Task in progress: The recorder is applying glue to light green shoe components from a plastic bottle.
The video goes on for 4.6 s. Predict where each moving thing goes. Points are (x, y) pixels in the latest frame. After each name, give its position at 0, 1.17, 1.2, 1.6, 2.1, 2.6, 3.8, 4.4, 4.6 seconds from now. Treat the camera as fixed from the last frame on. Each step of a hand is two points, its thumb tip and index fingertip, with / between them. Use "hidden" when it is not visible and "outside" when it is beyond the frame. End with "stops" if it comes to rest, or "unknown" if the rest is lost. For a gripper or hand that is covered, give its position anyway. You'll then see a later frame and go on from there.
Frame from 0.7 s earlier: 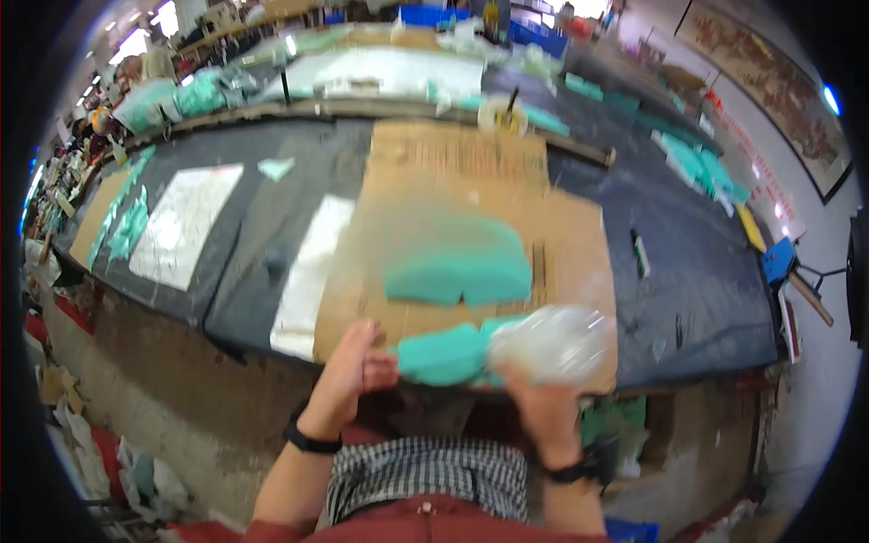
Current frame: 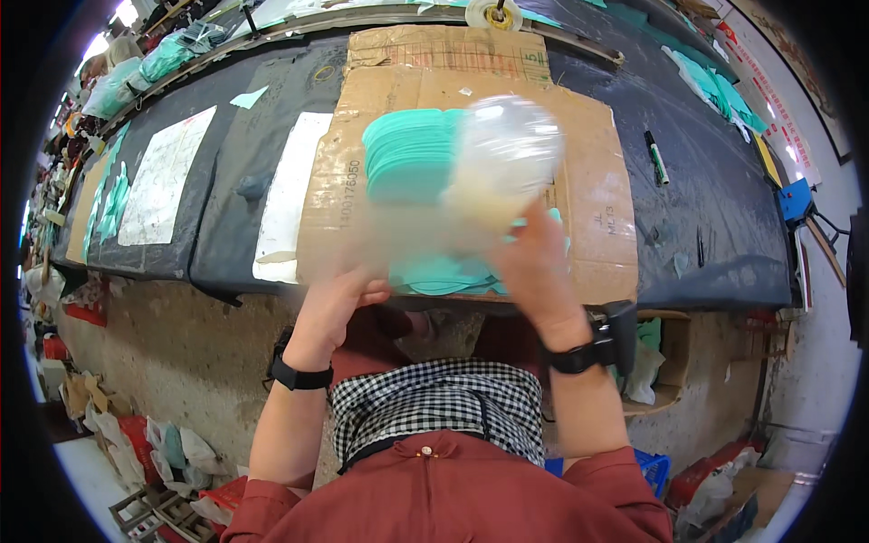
translucent plastic glue bottle: (500, 163) (680, 269) (683, 273) (649, 250) (591, 198) (603, 204) (544, 209) (541, 270) (344, 323)
light green shoe component: (462, 266) (507, 229) (514, 216) (478, 246) (475, 256) (480, 250) (457, 256) stops
left hand: (378, 254)/(377, 246) (422, 241)/(422, 241) (421, 235)/(420, 233) (428, 307)/(436, 296) (426, 310)/(431, 295) (428, 296)/(432, 284) (402, 305)/(417, 285) (324, 284)/(328, 261) (322, 289)/(325, 264)
right hand: (462, 229)/(484, 195) (650, 270)/(674, 251) (660, 274)/(681, 254) (612, 260)/(636, 230) (542, 231)/(558, 206) (553, 236)/(570, 209) (475, 262)/(489, 221) (472, 288)/(497, 242) (390, 305)/(377, 255)

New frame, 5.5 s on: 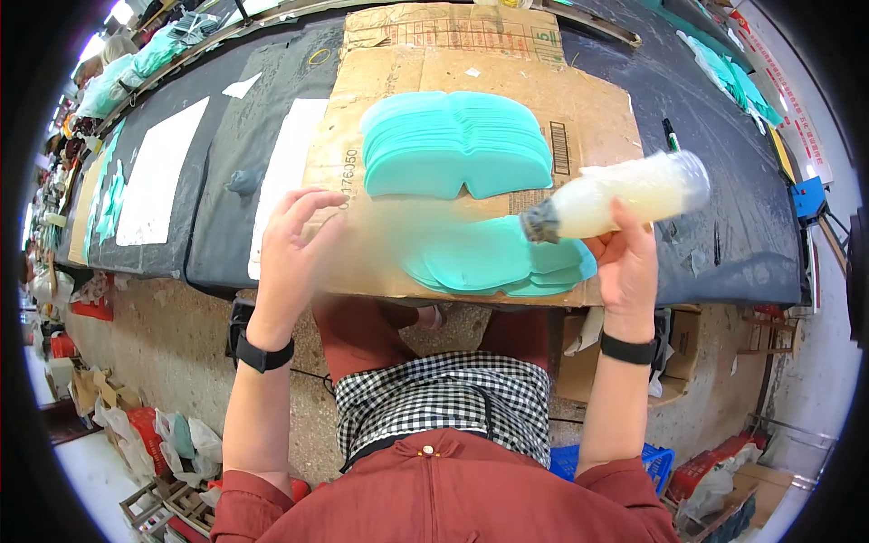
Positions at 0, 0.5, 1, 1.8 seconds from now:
translucent plastic glue bottle: (619, 195) (497, 188) (625, 200) (608, 246)
light green shoe component: (460, 172) (460, 172) (460, 172) (419, 165)
left hand: (339, 220)/(338, 203) (384, 195)/(363, 147) (368, 192)/(354, 156) (288, 206)/(288, 186)
right hand: (617, 200)/(614, 179) (461, 243)/(479, 214) (583, 230)/(601, 202) (558, 271)/(594, 212)

